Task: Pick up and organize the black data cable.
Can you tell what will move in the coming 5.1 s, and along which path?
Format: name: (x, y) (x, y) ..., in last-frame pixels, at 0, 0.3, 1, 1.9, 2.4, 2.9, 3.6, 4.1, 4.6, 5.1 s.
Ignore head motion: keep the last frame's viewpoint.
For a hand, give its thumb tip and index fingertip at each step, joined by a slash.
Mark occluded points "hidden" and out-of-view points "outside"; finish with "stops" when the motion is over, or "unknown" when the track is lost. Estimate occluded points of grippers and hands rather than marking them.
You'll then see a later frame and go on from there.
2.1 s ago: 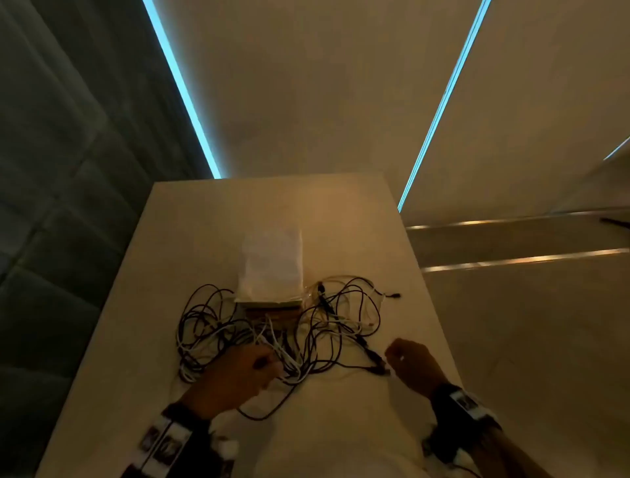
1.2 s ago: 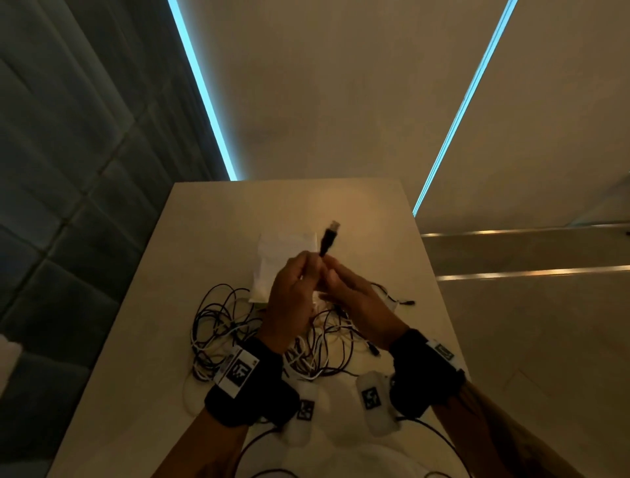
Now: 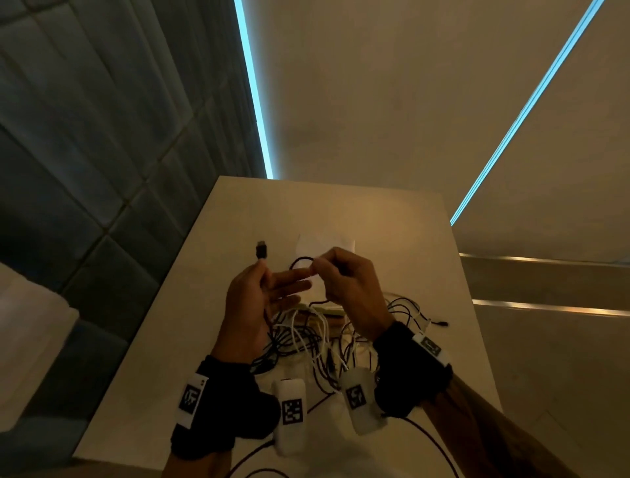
black USB data cable: (263, 258) (268, 240) (236, 239) (256, 230) (215, 211) (235, 237) (222, 227) (203, 236) (222, 220) (195, 201)
left hand: (262, 259)/(271, 280) (269, 246)/(280, 267) (237, 248)/(250, 268) (255, 238)/(263, 261) (212, 222)/(224, 249) (233, 241)/(246, 260) (216, 235)/(223, 265) (203, 243)/(215, 264) (224, 227)/(228, 248) (187, 212)/(198, 243)
right hand: (319, 262)/(314, 276) (300, 304)/(302, 324) (321, 313)/(317, 325) (298, 312)/(303, 328) (306, 302)/(305, 314) (286, 278)/(285, 294) (285, 310)/(292, 320) (282, 272)/(283, 289) (283, 297)/(292, 319) (306, 312)/(308, 324)

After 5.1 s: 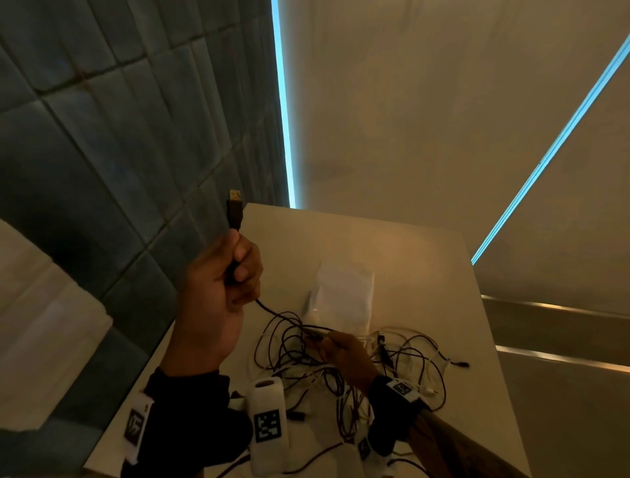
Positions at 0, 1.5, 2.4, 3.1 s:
black USB data cable: (234, 225) (263, 283) (240, 249) (249, 241)
left hand: (233, 234)/(240, 262) (263, 287)/(270, 304) (240, 255)/(248, 273) (253, 248)/(255, 269)
right hand: (324, 339)/(326, 351) (309, 287)/(308, 301) (321, 332)/(321, 348) (314, 318)/(311, 336)

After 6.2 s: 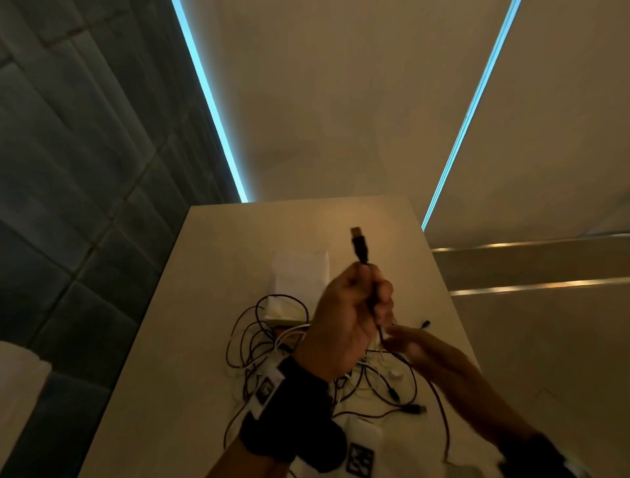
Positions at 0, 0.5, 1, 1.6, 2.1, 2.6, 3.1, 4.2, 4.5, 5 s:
black USB data cable: (363, 259) (281, 235) (301, 244) (305, 258) (324, 265) (276, 239) (236, 236) (220, 233) (226, 253) (216, 248)
black USB data cable: (409, 408) (409, 408) (409, 408) (420, 391) (327, 269) (286, 237) (246, 235) (234, 223) (237, 243) (226, 239)
left hand: (367, 269)/(378, 280) (293, 252)/(296, 253) (297, 254)/(315, 255) (304, 266)/(320, 272) (333, 269)/(341, 279) (287, 246)/(301, 272) (239, 246)/(254, 265) (232, 242)/(248, 260) (237, 254)/(253, 269) (229, 249)/(242, 267)
right hand: (406, 347)/(382, 341) (516, 475)/(510, 469) (461, 399)/(456, 403) (419, 395)/(425, 402) (337, 281)/(340, 295) (324, 295)/(321, 317) (332, 331)/(334, 344) (322, 325)/(324, 340) (311, 281)/(307, 292) (298, 314)/(303, 333)

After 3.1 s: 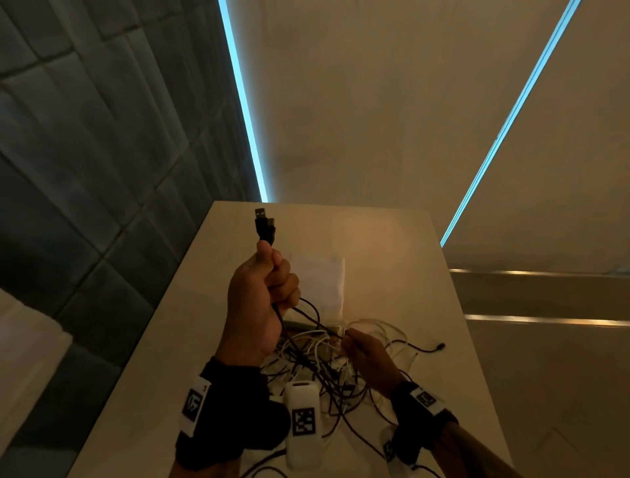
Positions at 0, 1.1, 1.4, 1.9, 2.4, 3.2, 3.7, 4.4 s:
black USB data cable: (264, 235) (249, 230) (251, 249) (243, 244) (226, 235) (253, 241) (237, 233) (231, 250)
black USB data cable: (271, 235) (261, 222) (262, 241) (253, 236) (236, 230) (262, 232) (245, 228) (242, 243)
left hand: (265, 244)/(278, 264) (259, 239)/(273, 258) (261, 252)/(276, 268) (255, 246)/(267, 265) (236, 242)/(248, 260) (258, 247)/(273, 266) (245, 240)/(254, 257) (239, 256)/(251, 271)
right hand: (342, 339)/(344, 353) (334, 332)/(334, 348) (329, 286)/(324, 297) (313, 318)/(316, 338) (330, 337)/(318, 342) (294, 296)/(298, 305) (314, 312)/(319, 335) (316, 269)/(315, 279)

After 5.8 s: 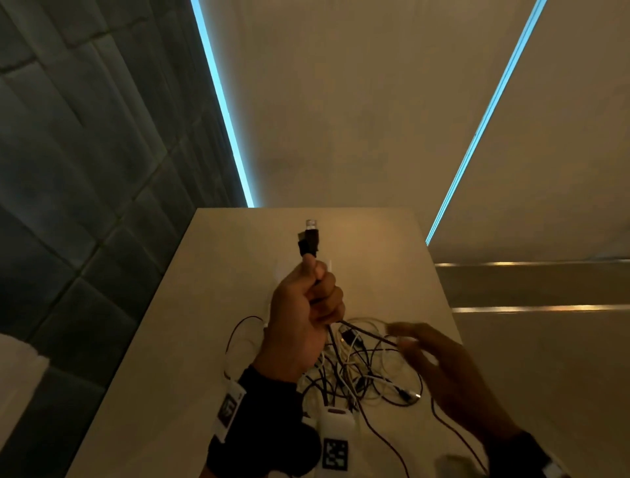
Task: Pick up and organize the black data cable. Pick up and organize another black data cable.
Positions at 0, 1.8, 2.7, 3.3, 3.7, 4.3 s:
black USB data cable: (304, 248) (255, 240) (273, 270) (290, 260) (258, 248) (232, 236)
black USB data cable: (312, 242) (266, 232) (283, 261) (306, 258) (272, 245) (246, 231)
black cable with silver-trimmed plug: (350, 337) (350, 337) (340, 289) (285, 265) (248, 249) (218, 239)
left hand: (311, 255)/(321, 278) (261, 246)/(270, 262) (291, 274)/(297, 282) (305, 268)/(319, 276) (264, 253)/(285, 274) (238, 246)/(257, 270)
right hand: (394, 342)/(379, 334) (396, 360)/(399, 370) (336, 299)/(348, 296) (320, 300)/(317, 309) (310, 318)/(317, 335) (320, 330)/(323, 342)

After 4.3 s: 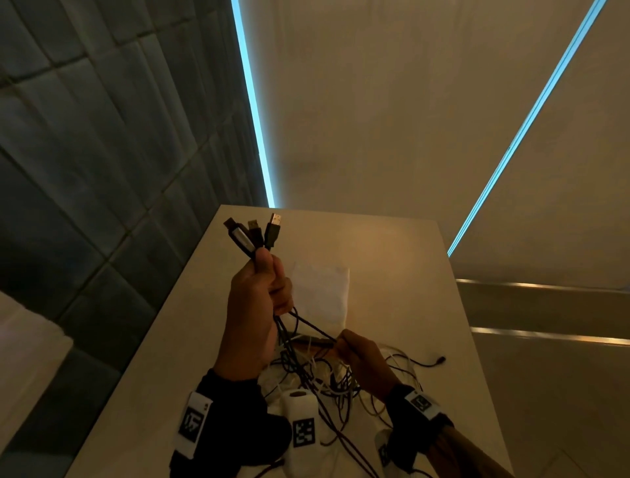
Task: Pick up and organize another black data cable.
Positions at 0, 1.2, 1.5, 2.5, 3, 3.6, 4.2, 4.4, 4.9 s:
black USB data cable: (257, 239) (239, 246) (232, 248) (216, 268) (201, 267) (213, 270) (207, 262) (211, 272) (222, 290)
black USB data cable: (272, 235) (252, 243) (246, 245) (226, 266) (210, 263) (225, 267) (216, 258) (222, 268) (232, 285)
black cable with silver-trimmed plug: (242, 239) (227, 248) (221, 249) (207, 275) (192, 274) (205, 272) (197, 268) (201, 278) (215, 292)
left hand: (263, 249)/(279, 275) (249, 257)/(265, 279) (241, 258)/(259, 282) (227, 278)/(240, 294) (215, 277)/(224, 290) (224, 279)/(239, 297) (219, 273)/(230, 288) (223, 283)/(234, 296) (232, 296)/(243, 310)
right hand: (335, 338)/(337, 352) (325, 340)/(331, 360) (324, 337)/(326, 353) (294, 342)/(303, 362) (305, 354)/(313, 375) (315, 318)/(313, 333) (285, 338)/(293, 360) (295, 352)/(297, 371) (278, 341)/(280, 338)

